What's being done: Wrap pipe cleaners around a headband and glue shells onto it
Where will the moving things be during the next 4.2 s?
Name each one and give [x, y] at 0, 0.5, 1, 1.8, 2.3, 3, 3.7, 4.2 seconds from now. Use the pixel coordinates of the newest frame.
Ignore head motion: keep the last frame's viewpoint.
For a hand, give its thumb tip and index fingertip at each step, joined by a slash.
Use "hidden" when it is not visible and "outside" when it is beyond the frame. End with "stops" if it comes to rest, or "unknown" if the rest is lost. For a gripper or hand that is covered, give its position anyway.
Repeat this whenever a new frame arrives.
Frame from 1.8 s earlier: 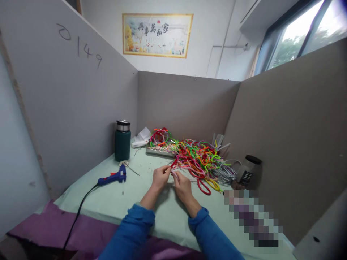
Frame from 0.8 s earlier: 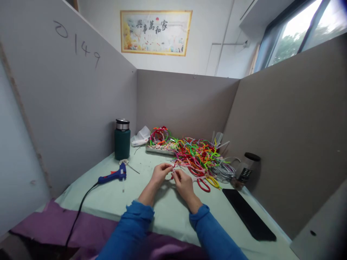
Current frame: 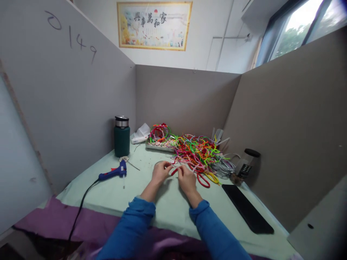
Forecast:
thin headband with red pipe cleaner trim: [173, 172] [168, 165] [170, 164] [172, 167] [173, 166] [176, 169] stops
left hand: [172, 166]/[172, 167] [167, 169]/[168, 169] [170, 168]/[173, 168] [173, 166]/[173, 171] [172, 164]/[170, 169] [176, 168]/[175, 174] [175, 166]/[175, 168] [172, 168]/[173, 169]
right hand: [180, 168]/[178, 170] [178, 169]/[176, 171] [176, 168]/[174, 172] [175, 169]/[173, 173] [176, 168]/[173, 169] [178, 167]/[176, 170] [183, 165]/[181, 166] [188, 164]/[185, 163]

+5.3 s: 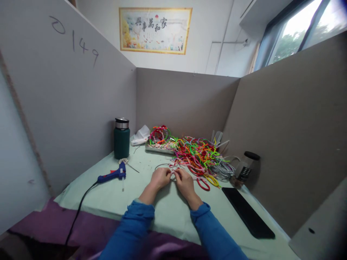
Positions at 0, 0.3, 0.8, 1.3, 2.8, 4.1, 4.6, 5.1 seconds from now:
thin headband with red pipe cleaner trim: [169, 169] [170, 169] [172, 167] [173, 168] [167, 161] [177, 168] [176, 175] [174, 170]
pink pipe cleaner: [183, 172] [183, 173] [188, 181] [192, 182] [183, 176] [196, 168] [191, 169] [191, 170]
left hand: [172, 173]/[172, 175] [170, 174]/[171, 176] [170, 168]/[172, 172] [172, 169]/[173, 171] [167, 160]/[167, 162] [175, 167]/[173, 169] [176, 176]/[177, 178] [173, 174]/[173, 176]
right hand: [176, 173]/[173, 173] [175, 174]/[172, 175] [175, 172]/[170, 173] [176, 171]/[173, 172] [170, 172]/[170, 169] [183, 165]/[180, 170] [184, 167]/[182, 169] [180, 167]/[177, 169]

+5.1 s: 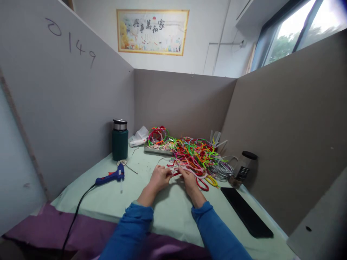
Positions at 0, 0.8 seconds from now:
right hand: [179, 167]/[176, 170] [173, 172]/[169, 172]

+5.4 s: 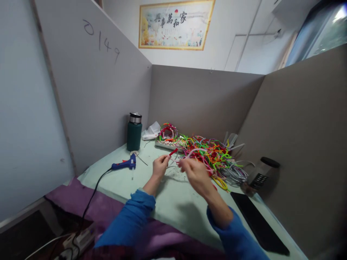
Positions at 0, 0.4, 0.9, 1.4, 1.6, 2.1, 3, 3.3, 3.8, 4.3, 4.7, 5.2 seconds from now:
thin headband with red pipe cleaner trim: [172, 158] [176, 162] [177, 164] [177, 165] [179, 165] [182, 168] [181, 166] [180, 167] [181, 165] [176, 160] [176, 162] [174, 159]
pink pipe cleaner: hidden [192, 157] [189, 163] [188, 167] [190, 167] [195, 169] [188, 161] [188, 161] [186, 159] [184, 158] [184, 160] [182, 157]
left hand: [170, 156]/[171, 159] [174, 159]/[175, 160] [175, 159]/[174, 159] [175, 159]/[175, 160] [177, 160]/[177, 161] [179, 165]/[180, 166] [178, 163]/[174, 160] [181, 166]/[181, 168] [180, 166]/[179, 164] [179, 166]/[181, 167] [178, 165]/[179, 167] [175, 165]/[178, 168]

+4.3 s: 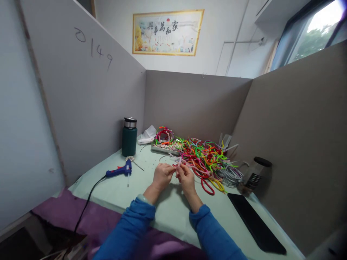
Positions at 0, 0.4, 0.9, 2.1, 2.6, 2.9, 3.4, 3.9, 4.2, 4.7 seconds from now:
thin headband with red pipe cleaner trim: [172, 164] [173, 166] [170, 163] [174, 169] [170, 169] [173, 177] [175, 177] [174, 181] [174, 194] [175, 191]
pink pipe cleaner: [181, 161] [181, 163] [179, 160] [177, 168] [161, 163] [161, 172] [185, 167] [188, 168] stops
left hand: [176, 170]/[178, 171] [175, 169]/[176, 171] [172, 169]/[175, 172] [173, 164]/[172, 164] [169, 160]/[170, 163] [172, 162]/[172, 167] [172, 163]/[171, 165] [176, 168]/[173, 171] [179, 178]/[176, 181] [179, 178]/[177, 181]
right hand: [178, 167]/[177, 168] [178, 167]/[177, 171] [177, 169]/[175, 174] [174, 171]/[172, 173] [185, 165]/[181, 166] [172, 175]/[170, 171] [177, 169]/[176, 171] [180, 168]/[179, 171] stops

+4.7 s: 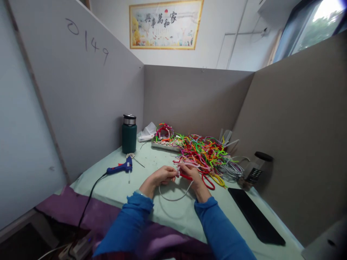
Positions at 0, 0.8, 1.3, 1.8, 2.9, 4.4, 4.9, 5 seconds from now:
thin headband with red pipe cleaner trim: [175, 186] [173, 186] [174, 176] [175, 174] [177, 189] [176, 191] [174, 187] [174, 186]
pink pipe cleaner: [188, 165] [182, 167] [165, 172] [168, 182] [187, 180] [180, 172] [176, 170] [175, 172]
left hand: [179, 173]/[177, 176] [178, 168]/[173, 175] [176, 163]/[174, 168] [175, 161]/[174, 166] [179, 170]/[180, 168] [181, 173]/[176, 176] [177, 171]/[173, 175] [176, 171]/[173, 174]
right hand: [180, 164]/[179, 167] [173, 179]/[172, 178] [189, 159]/[183, 159] [172, 171]/[172, 174] [181, 166]/[181, 167] [180, 166]/[182, 170] [176, 171]/[176, 174] [174, 174]/[174, 177]

